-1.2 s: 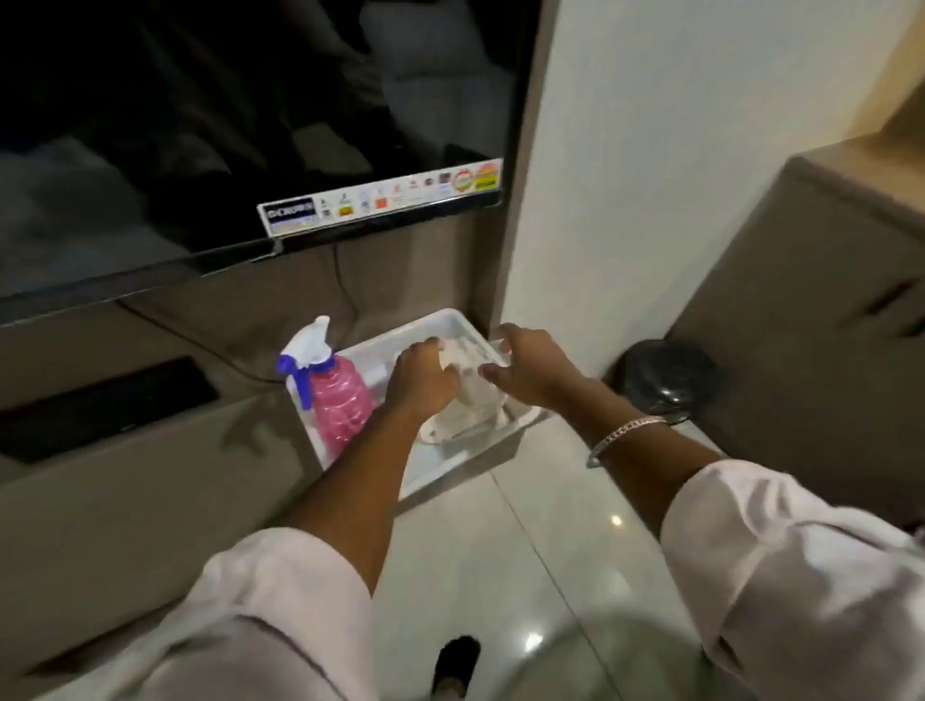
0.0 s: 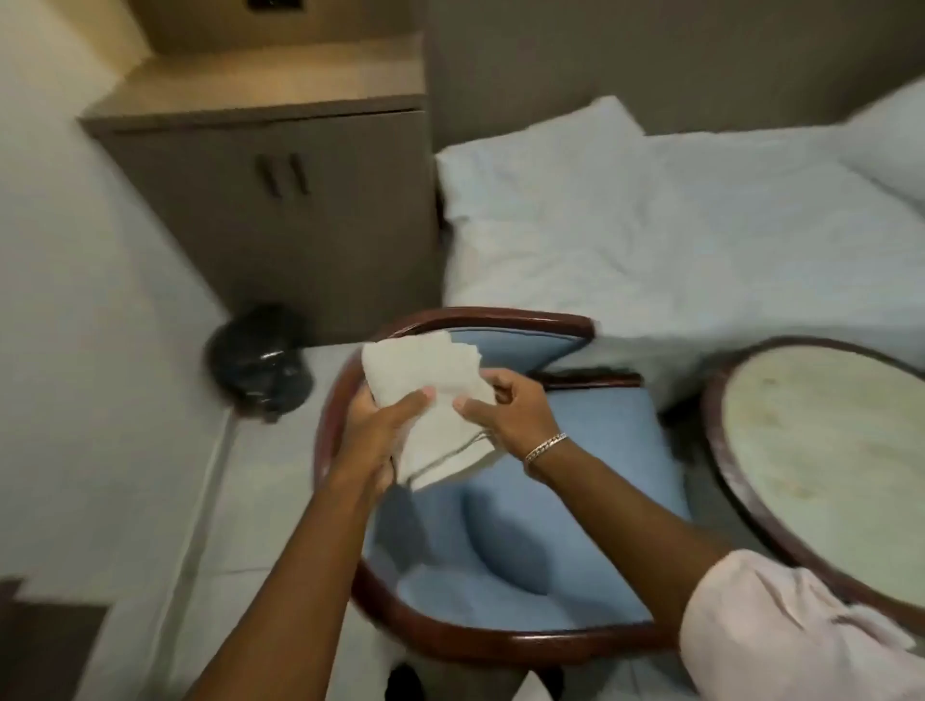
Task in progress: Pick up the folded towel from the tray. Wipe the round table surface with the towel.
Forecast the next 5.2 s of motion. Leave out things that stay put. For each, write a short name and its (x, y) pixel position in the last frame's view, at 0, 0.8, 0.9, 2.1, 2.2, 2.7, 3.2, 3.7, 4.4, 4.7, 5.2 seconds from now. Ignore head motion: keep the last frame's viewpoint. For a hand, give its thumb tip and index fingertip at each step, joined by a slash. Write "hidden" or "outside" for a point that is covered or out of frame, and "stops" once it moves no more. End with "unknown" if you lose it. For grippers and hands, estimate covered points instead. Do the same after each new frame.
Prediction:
folded white towel: (431, 408) (885, 480) outside outside outside outside (918, 581) (828, 514) (775, 491) (729, 388) (772, 490)
left hand: (431, 396)/(415, 376) (847, 468)/(813, 447) (838, 489)/(800, 451) (860, 491)/(790, 410) (861, 493)/(792, 411) (844, 499)/(794, 409) (833, 491)/(791, 415) (824, 499)/(778, 474) (774, 475)/(732, 452) (739, 367)/(706, 358) (776, 471)/(735, 454)
right hand: (458, 409)/(469, 387) (910, 479)/outside (883, 479)/(900, 458) outside/(913, 498) outside outside (879, 583)/(885, 559) (862, 491)/(861, 474) (806, 478)/(818, 450) stops

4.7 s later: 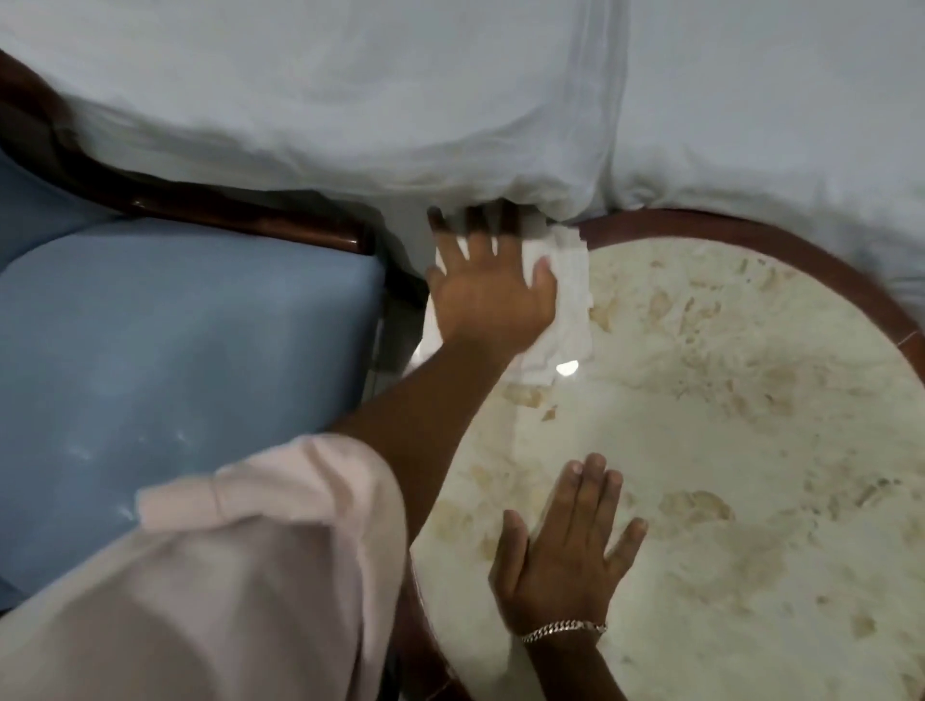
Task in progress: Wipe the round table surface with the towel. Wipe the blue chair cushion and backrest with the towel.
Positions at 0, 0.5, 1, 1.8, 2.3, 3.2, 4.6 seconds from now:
folded white towel: (506, 304) (423, 533) (214, 542) (103, 385) (71, 384) (15, 607) outside
left hand: (537, 267)/(499, 226) (452, 501)/(417, 442) (193, 504)/(181, 459) outside outside outside outside
right hand: (520, 511)/(582, 468) (521, 510)/(584, 465) (215, 530)/(232, 462) (22, 403)/(62, 339) (8, 419)/(25, 357) outside/(13, 534) outside

